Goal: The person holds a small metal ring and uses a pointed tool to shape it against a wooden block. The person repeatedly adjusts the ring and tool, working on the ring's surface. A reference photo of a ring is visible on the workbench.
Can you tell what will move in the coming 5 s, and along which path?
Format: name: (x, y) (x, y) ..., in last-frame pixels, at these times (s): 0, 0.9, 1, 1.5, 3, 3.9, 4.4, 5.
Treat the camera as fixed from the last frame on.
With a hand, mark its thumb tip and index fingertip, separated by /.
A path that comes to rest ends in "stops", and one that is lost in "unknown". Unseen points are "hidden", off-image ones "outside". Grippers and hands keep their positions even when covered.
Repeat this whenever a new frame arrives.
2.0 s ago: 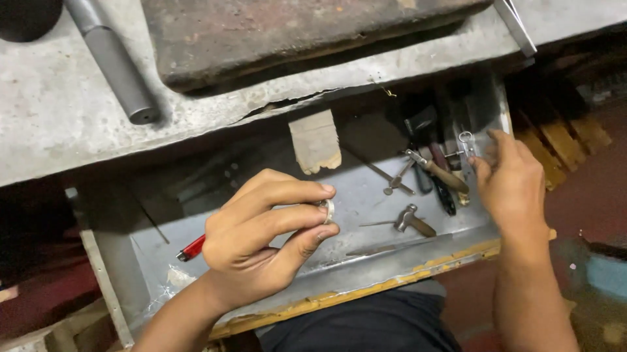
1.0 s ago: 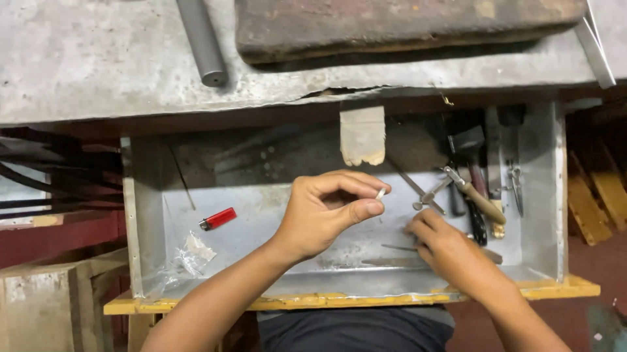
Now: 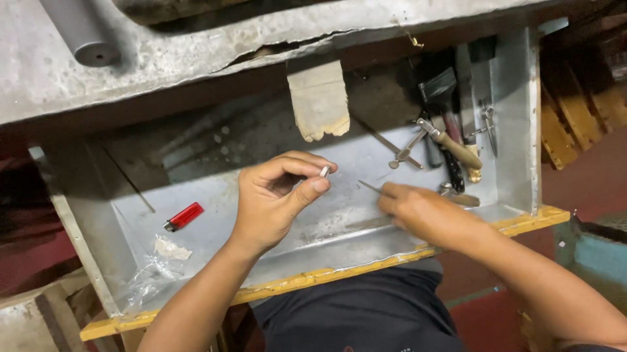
small silver ring: (324, 172) (336, 176) (336, 177) (343, 159) (337, 139) (343, 141) (339, 138) (341, 136)
pointed metal hand file: (370, 224) (370, 224) (383, 204) (373, 183) (252, 111) (257, 127) (259, 117) (250, 124)
left hand: (329, 183)/(325, 175) (341, 187)/(335, 180) (341, 187)/(336, 182) (346, 175)/(343, 164) (329, 143)/(342, 131) (336, 145)/(346, 130) (333, 140)/(341, 126) (333, 140)/(341, 126)
right hand: (399, 224)/(387, 213) (425, 216)/(416, 203) (426, 215)/(412, 199) (408, 189)/(408, 130) (373, 182)/(383, 169) (375, 183)/(374, 182) (372, 178)/(367, 172) (372, 179)/(372, 179)

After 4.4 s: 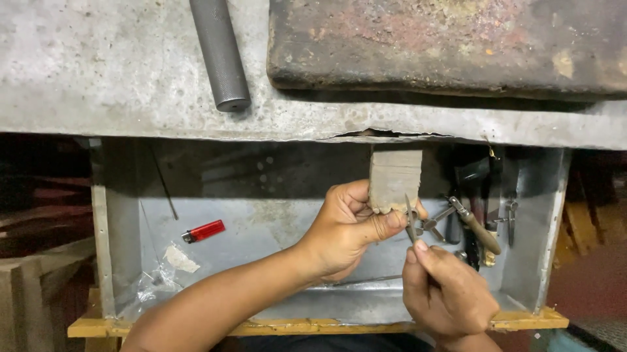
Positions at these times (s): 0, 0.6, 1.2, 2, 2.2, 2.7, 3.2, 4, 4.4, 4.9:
pointed metal hand file: (411, 225) (417, 240) (430, 254) (436, 253) (439, 256) (472, 234) (423, 240) (416, 228) (410, 228) (403, 231)
right hand: (418, 252)/(417, 247) (420, 256)/(421, 256) (423, 259)/(431, 256) (419, 251)/(430, 250) (420, 253)/(424, 254) (446, 239)/(457, 238) (427, 255)/(431, 246) (423, 256)/(426, 246) (421, 256)/(426, 250) (417, 258)/(422, 251)

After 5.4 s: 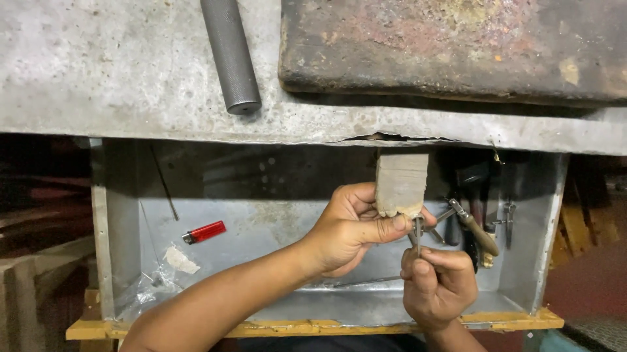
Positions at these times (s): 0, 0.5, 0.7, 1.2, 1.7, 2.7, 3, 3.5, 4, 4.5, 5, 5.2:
pointed metal hand file: (417, 241) (417, 243) (418, 240) (416, 225) (417, 221) (448, 212) (444, 223) (419, 227) (411, 227) (414, 223) (415, 231) (412, 222)
right hand: (422, 264)/(424, 256) (422, 267)/(425, 259) (420, 260)/(427, 255) (418, 251)/(425, 246) (427, 245)/(428, 237) (446, 239)/(457, 228) (444, 244)/(447, 230) (422, 245)/(422, 235) (414, 245)/(416, 236) (418, 245)/(420, 235) (418, 251)/(421, 242) (419, 243)/(422, 232)

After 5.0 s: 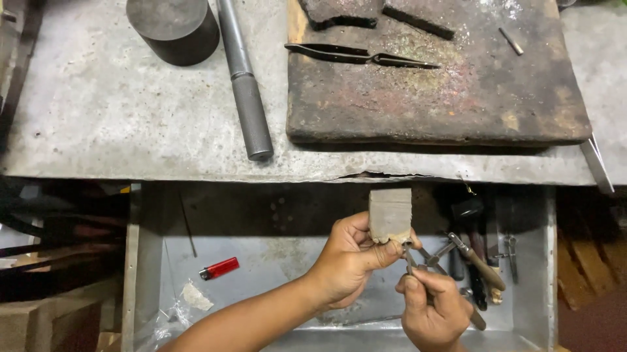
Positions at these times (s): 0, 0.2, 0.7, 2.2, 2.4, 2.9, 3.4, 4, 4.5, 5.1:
pointed metal hand file: (409, 260) (405, 251) (411, 262) (443, 238) (431, 216) (440, 222) (413, 263) (406, 249) (413, 260) (412, 260)
right hand: (412, 278)/(415, 270) (411, 271)/(414, 261) (418, 280)/(417, 272) (445, 267)/(441, 252) (436, 230)/(429, 222) (443, 251)/(436, 236) (420, 287)/(424, 273) (414, 278)/(418, 267) (417, 286)/(420, 276) (419, 285)/(423, 277)

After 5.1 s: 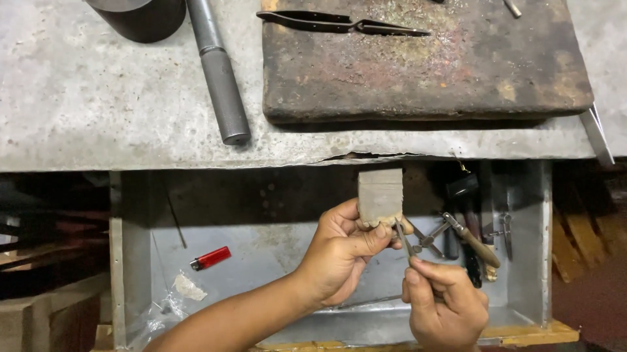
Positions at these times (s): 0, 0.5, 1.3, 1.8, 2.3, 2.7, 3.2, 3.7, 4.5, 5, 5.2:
small silver ring: (398, 228) (397, 230) (399, 228) (399, 226) (402, 232) (400, 243) (407, 245) (402, 231) stops
pointed metal hand file: (406, 243) (415, 231) (407, 248) (398, 230) (447, 250) (442, 244) (449, 245) (408, 242) (408, 247) (408, 244) (404, 233)
left hand: (392, 230)/(397, 216) (392, 233)/(395, 213) (392, 231)/(395, 215) (393, 231)/(394, 215) (402, 241)/(398, 230) (403, 258)/(386, 242) (404, 254)/(403, 241) (396, 240)/(395, 221) (396, 231)/(406, 224) (398, 229)/(405, 221) (397, 229)/(404, 218)
right hand: (413, 269)/(416, 260) (420, 260)/(426, 250) (407, 272)/(414, 264) (403, 259)/(412, 252) (416, 249)/(423, 240) (414, 255)/(411, 246) (420, 243)/(419, 237) (412, 264)/(419, 254) (411, 271)/(419, 262) (410, 266)/(416, 264) (408, 260)/(415, 259)

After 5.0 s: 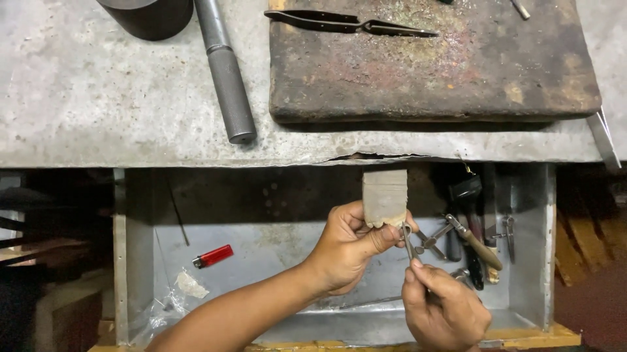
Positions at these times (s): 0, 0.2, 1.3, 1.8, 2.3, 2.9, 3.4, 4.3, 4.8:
small silver ring: (406, 230) (405, 229) (404, 229) (404, 230) (403, 229) (405, 230) (404, 231) (405, 255) (406, 262)
pointed metal hand file: (409, 245) (406, 234) (403, 230) (420, 241) (409, 251) (399, 224) (407, 244) (454, 260) (456, 265)
left hand: (400, 231)/(407, 222) (399, 231)/(407, 219) (399, 230)/(405, 217) (399, 231)/(408, 217) (397, 229)/(404, 216) (399, 230)/(406, 217) (401, 231)/(407, 218) (391, 244)/(404, 254) (402, 257)/(407, 259)
right hand: (412, 267)/(417, 265) (410, 262)/(416, 261) (410, 259)/(416, 257) (426, 269)/(435, 263) (413, 268)/(421, 266) (407, 255)/(416, 253) (414, 264)/(419, 266) (412, 257)/(415, 249) (411, 260)/(414, 253)

